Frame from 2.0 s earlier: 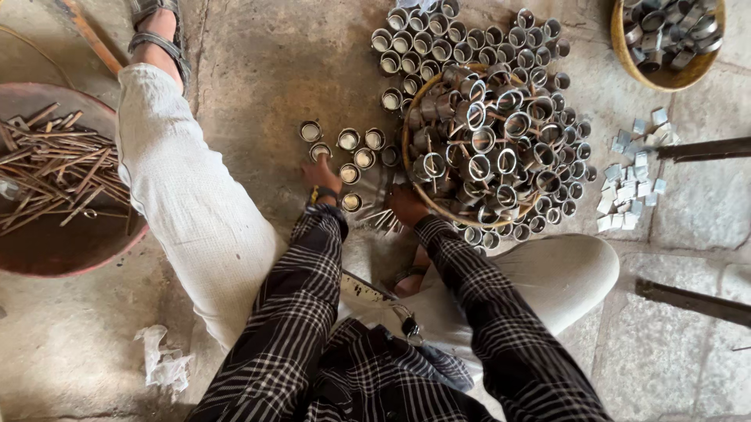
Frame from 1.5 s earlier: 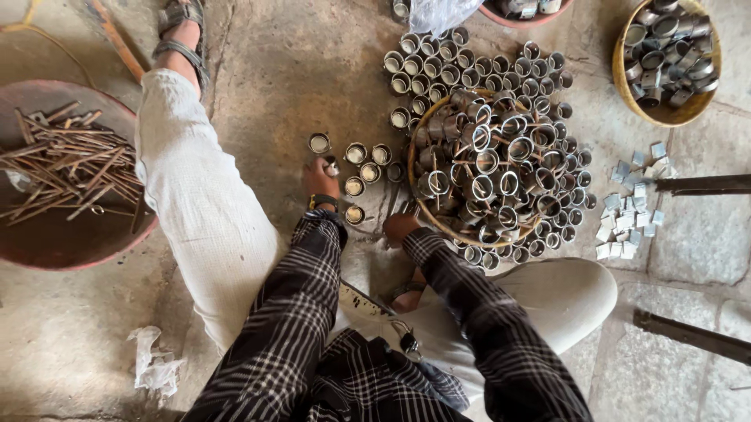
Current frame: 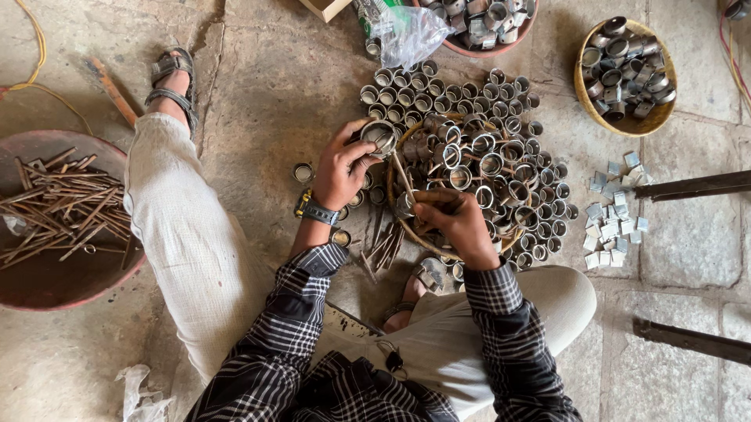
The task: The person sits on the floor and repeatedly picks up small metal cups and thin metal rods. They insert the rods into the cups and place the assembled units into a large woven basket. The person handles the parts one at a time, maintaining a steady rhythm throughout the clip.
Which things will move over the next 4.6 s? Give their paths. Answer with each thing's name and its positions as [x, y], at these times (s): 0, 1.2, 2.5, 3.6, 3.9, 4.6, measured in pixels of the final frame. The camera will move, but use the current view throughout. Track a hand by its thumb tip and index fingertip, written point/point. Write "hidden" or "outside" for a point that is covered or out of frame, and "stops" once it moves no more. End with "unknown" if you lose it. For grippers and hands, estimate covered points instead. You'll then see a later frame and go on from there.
small metal cup: [378, 137] [409, 156] [413, 156] [314, 107] [335, 116] [332, 112]
thin metal rod: [404, 178] [419, 180] [427, 183] [642, 268] hidden hidden
left hand: [380, 156]/[376, 143] [401, 176]/[404, 161] [409, 179]/[409, 167] [318, 124]/[306, 118] [336, 129]/[329, 126] [332, 127]/[323, 120]
right hand: [419, 208]/[416, 195] [428, 199]/[428, 187] [436, 187]/[440, 190] [608, 291]/[604, 286] [528, 358]/[527, 360] [570, 231]/[559, 227]

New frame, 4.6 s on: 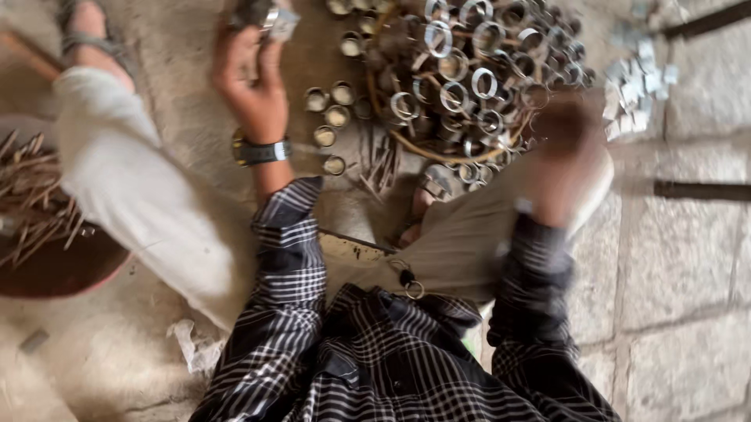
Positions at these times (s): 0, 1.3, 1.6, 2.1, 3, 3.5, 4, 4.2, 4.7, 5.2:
small metal cup: [263, 16] [305, 24] [310, 29] [332, 42] [365, 54] [379, 55] [381, 57] [382, 57] [383, 58] [385, 66]
thin metal rod: hidden [357, 77] [363, 80] [368, 90] [383, 88] [393, 84] [395, 83] [395, 81] [392, 75] [392, 75]
left hand: [270, 39]/[254, 30] [314, 53]/[298, 41] [320, 57]/[306, 42] [334, 67]/[326, 50] [363, 76]/[366, 61] [372, 81]/[376, 66] [373, 85]/[376, 70] [371, 85]/[374, 69] [370, 85]/[380, 71] [366, 89]/[377, 76]
right hand: [591, 118]/[577, 114] [382, 109]/[380, 95] [385, 110]/[385, 97] [394, 114]/[390, 113] [405, 97]/[395, 119] [409, 93]/[396, 117] [414, 90]/[401, 116] [413, 92]/[399, 116] [414, 89]/[402, 112] [412, 84]/[401, 109]

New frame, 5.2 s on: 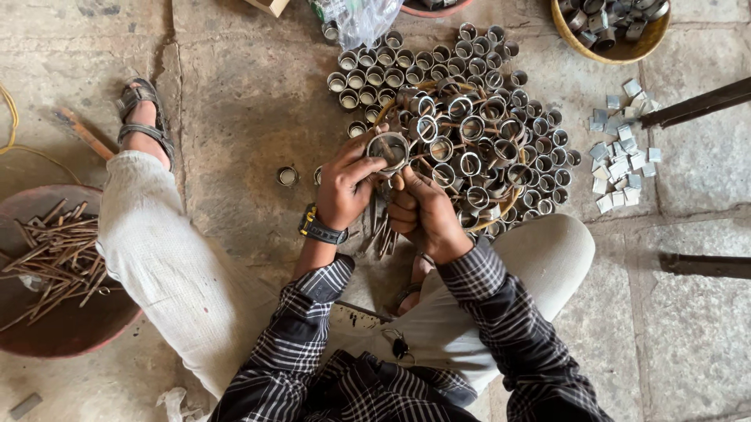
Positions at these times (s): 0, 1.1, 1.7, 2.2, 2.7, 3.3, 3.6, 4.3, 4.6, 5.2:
small metal cup: [387, 152] [323, 143] [287, 197] [295, 211] [301, 207] [303, 208] [308, 200] [330, 133] [341, 115] [466, 103]
thin metal rod: [392, 159] hidden hidden hidden hidden hidden hidden hidden [352, 106] hidden
left hand: [372, 170]/[381, 160] [341, 141]/[320, 124] [184, 151]/[191, 147] [178, 156]/[179, 148] [186, 154]/[185, 149] [185, 155]/[185, 150] [186, 153]/[187, 146] [307, 153]/[305, 155] [321, 152]/[319, 152] [318, 155]/[314, 154]
right hand: [409, 166]/[400, 185] [344, 174]/[357, 134] [271, 213]/[286, 185] [285, 229]/[295, 205] [287, 219]/[304, 199] [288, 225]/[304, 203] [295, 209]/[307, 196] [336, 133]/[337, 127] [351, 122]/[364, 104] [459, 119]/[461, 90]

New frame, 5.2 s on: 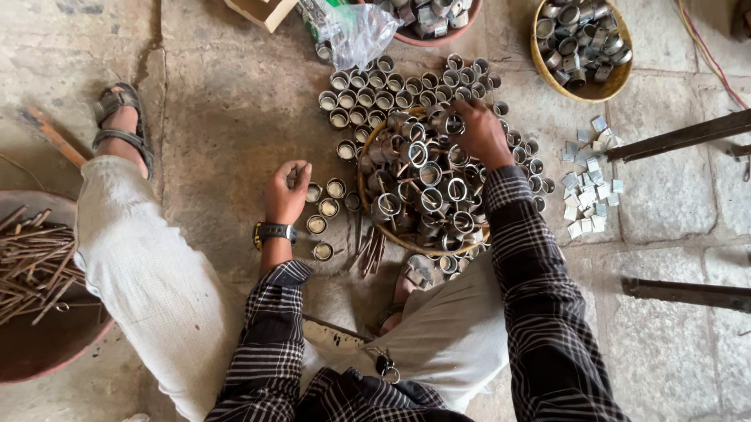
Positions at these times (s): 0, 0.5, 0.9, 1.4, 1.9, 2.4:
small metal cup: [453, 123] [449, 139] [449, 132] stops
small metal cup: [264, 192] [264, 192] [264, 192] [263, 195] [259, 173] [270, 172]
left hand: [309, 167]/[304, 166] [301, 176]/[298, 178] [289, 211]/[273, 196] [279, 198]/[272, 192] [289, 168]/[281, 166] [284, 156]/[287, 153]
right hand: [447, 138]/[450, 112] [446, 138]/[442, 118] [349, 238]/[345, 234] [370, 232]/[367, 230] [356, 249]/[363, 250] [365, 216]/[360, 209]

